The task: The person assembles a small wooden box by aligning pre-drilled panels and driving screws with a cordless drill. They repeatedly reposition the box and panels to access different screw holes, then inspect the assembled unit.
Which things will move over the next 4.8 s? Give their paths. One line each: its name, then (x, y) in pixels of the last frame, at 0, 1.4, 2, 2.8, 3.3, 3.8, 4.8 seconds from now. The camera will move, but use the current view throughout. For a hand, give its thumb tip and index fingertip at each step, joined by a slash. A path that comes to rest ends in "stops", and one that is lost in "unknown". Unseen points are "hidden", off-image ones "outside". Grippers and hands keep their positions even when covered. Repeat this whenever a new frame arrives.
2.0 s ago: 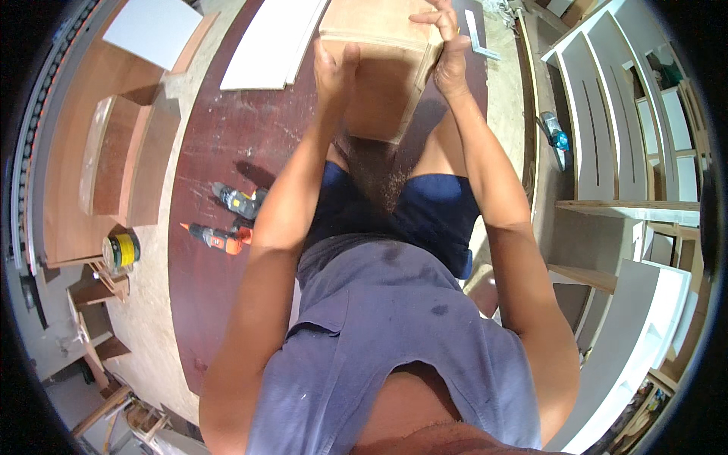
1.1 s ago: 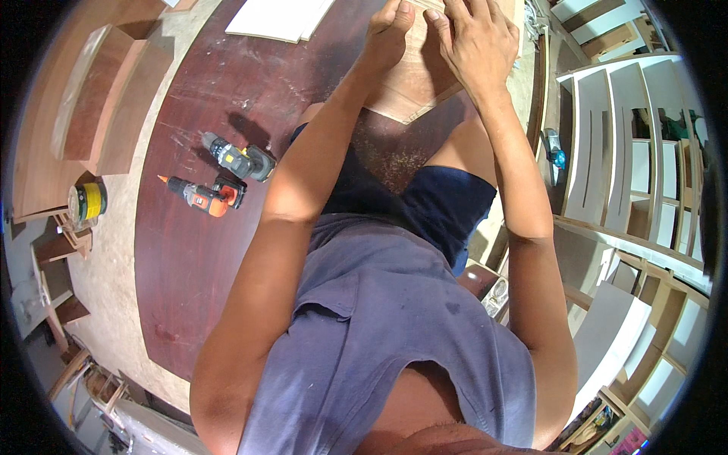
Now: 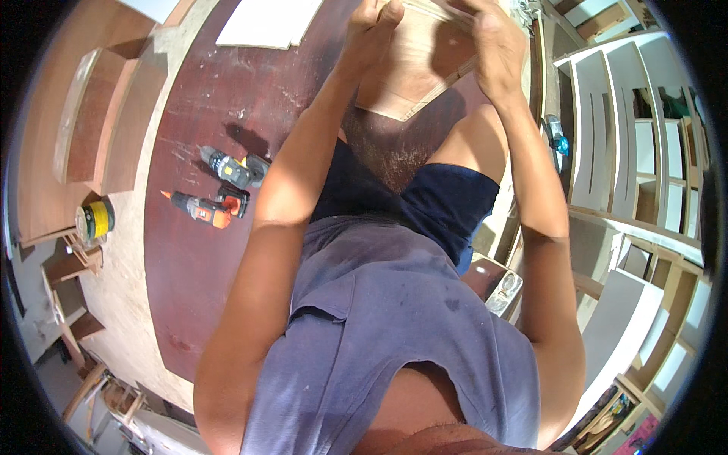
plywood box: (421, 57) (367, 6) (414, 57) (413, 68) (408, 81) (409, 93) (414, 89)
left hand: (406, 16)/(392, 3) outside (326, 37)/(327, 20) (327, 74)/(333, 49) (329, 74)/(330, 50) (327, 82)/(339, 64) (330, 83)/(329, 58)
right hand: (487, 20)/(465, 2) (394, 87)/(386, 96) (486, 107)/(485, 124) (487, 137)/(491, 104) (480, 132)/(480, 115) (494, 131)/(494, 106) (481, 128)/(473, 126)

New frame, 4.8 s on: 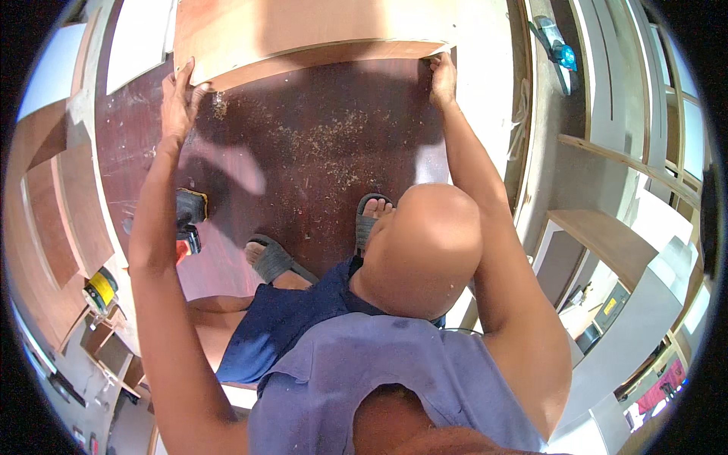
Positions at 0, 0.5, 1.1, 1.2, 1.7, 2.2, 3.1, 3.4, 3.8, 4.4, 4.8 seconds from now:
plywood box: (318, 34) (329, 36) outside outside outside outside outside outside (332, 24) (301, 23) (297, 28)
left hand: (206, 83)/(190, 57) (187, 65)/(166, 48) outside outside outside outside outside outside (449, 76)/(451, 41) (390, 98)/(401, 66) (319, 71)/(325, 46)
right hand: (444, 51)/(433, 50) (465, 71)/(447, 65) (473, 43)/(444, 0) (460, 29)/outside (445, 41)/(429, 1) outside outside (464, 51)/(432, 36) (462, 75)/(430, 68) (425, 77)/(419, 68) (395, 88)/(400, 60)

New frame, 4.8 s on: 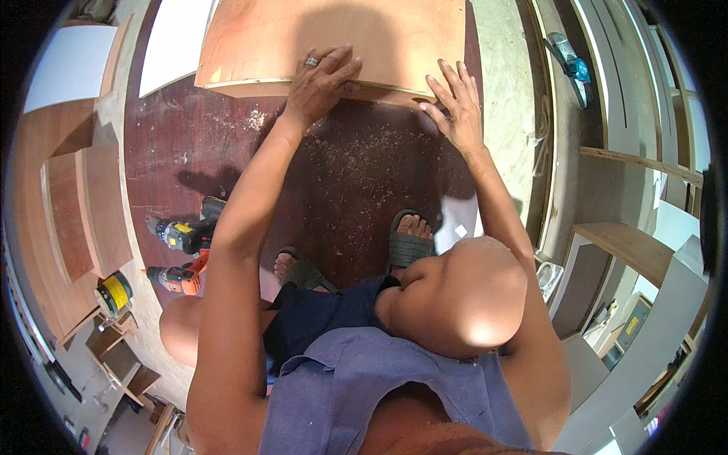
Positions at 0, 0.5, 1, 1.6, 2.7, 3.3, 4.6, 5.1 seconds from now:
plywood box: (336, 43) (333, 46) (343, 48) (331, 53) (363, 46) (367, 31) stops
orange and black cordless drill: (177, 278) (177, 278) (177, 278) (177, 278) (177, 278) (177, 278) (178, 281) (75, 316)
left hand: (356, 85)/(362, 62) (363, 85)/(363, 64) (331, 80)/(329, 56) (215, 82)/(208, 61) (247, 91)/(237, 73) (265, 93)/(260, 72) (196, 263)/(192, 267) (91, 286)/(85, 284)
right hand: (427, 103)/(432, 76) (400, 93)/(403, 69) (400, 92)/(402, 70) (400, 100)/(401, 70) (489, 77)/(495, 55) (321, 79)/(295, 48) (332, 78)/(308, 55) (321, 82)/(303, 61)

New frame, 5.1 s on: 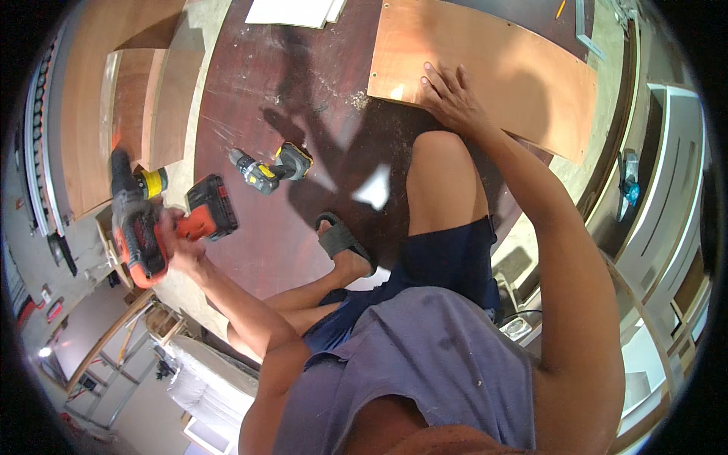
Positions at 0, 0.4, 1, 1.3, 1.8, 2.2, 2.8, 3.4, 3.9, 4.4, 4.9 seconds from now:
orange and black cordless drill: (140, 227) (383, 103) (390, 95) (386, 93) (386, 90) (379, 93) (379, 88) (191, 213) (232, 208) (226, 200) (226, 200)
grey and yellow cordless drill: (260, 174) (260, 174) (260, 174) (260, 174) (260, 174) (260, 174) (260, 174) (260, 174) (260, 174) (257, 176) (252, 144)
left hand: (173, 209)/(165, 204) (357, 133)/(359, 118) (366, 126)/(369, 112) (365, 124)/(365, 110) (364, 123)/(368, 100) (368, 124)/(372, 104) (373, 130)/(365, 118) (204, 207)/(196, 205) (251, 198)/(237, 203) (295, 169)/(269, 158) (263, 150)/(259, 127)
right hand: (432, 105)/(426, 82) (426, 99)/(424, 78) (426, 98)/(422, 76) (425, 99)/(420, 80) (424, 104)/(416, 83) (425, 105)/(414, 83) (426, 100)/(419, 79) (415, 155)/(404, 151) (339, 96)/(336, 92) (408, 89)/(401, 79) (420, 90)/(420, 75)

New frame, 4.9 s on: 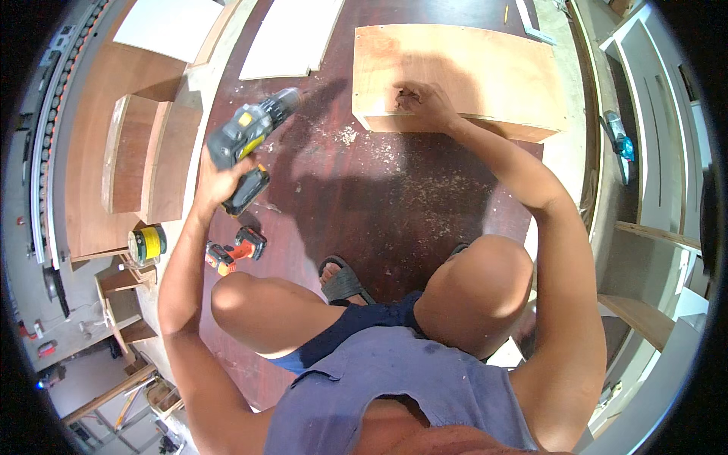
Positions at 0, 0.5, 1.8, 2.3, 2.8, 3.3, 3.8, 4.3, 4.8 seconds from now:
grey and yellow cordless drill: (243, 134) (346, 73) (355, 73) (354, 75) (330, 97) (315, 112) (312, 118) (337, 126) (336, 149)
small dark screw: (400, 91) (390, 96) (392, 103) (397, 105) (397, 105) (397, 105) (397, 105) (397, 105) hidden
left hand: (255, 158)/(252, 137) (344, 107)/(345, 94) (347, 103)/(352, 92) (350, 104)/(359, 92) (344, 110)/(348, 89) (346, 107)/(351, 89) (350, 111)/(353, 99) (330, 125)/(333, 107) (326, 149)/(330, 126)
right hand: (401, 102)/(398, 90) (394, 104)/(391, 99) (393, 107)/(393, 105) (412, 117)/(410, 87) (413, 109)/(409, 93) (411, 112)/(409, 96) (409, 116)/(408, 91) (333, 47)/(343, 56) (344, 62)/(358, 61)

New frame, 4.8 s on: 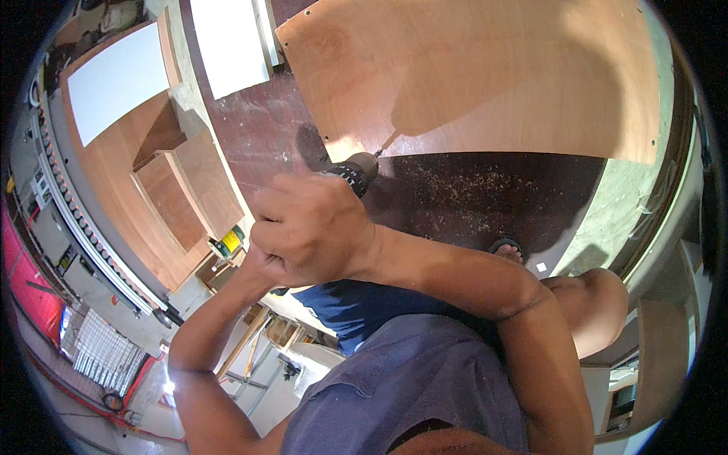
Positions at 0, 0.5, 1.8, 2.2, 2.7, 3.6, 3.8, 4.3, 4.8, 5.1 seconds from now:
plywood box: (469, 74) (469, 74) (442, 45) (442, 47) (434, 46) (444, 33) (456, 51) (443, 37) stops
orange and black cordless drill: (297, 234) (297, 234) (297, 234) (297, 234) (297, 234) (297, 234) (297, 234) (272, 245) (219, 130) (505, 91)
grey and yellow cordless drill: (339, 184) (323, 170) (269, 188) stops
left hand: (318, 244)/(313, 211) (341, 208)/(335, 188) (241, 197)/(219, 199) (303, 104)/(278, 83) (287, 108)/(270, 91) (301, 272)/(302, 272) (312, 272)/(310, 270) (282, 270)/(270, 273) (264, 298)/(251, 276) (463, 270)/(476, 243)
right hand: (266, 248)/(278, 240) (272, 216)/(287, 207) (561, 164)/(592, 140) (561, 162)/(594, 137) (570, 161)/(592, 135) (568, 169)/(588, 143) (577, 178)/(594, 152) (593, 192)/(628, 173) (485, 324)/(510, 273) (456, 384)/(474, 330)

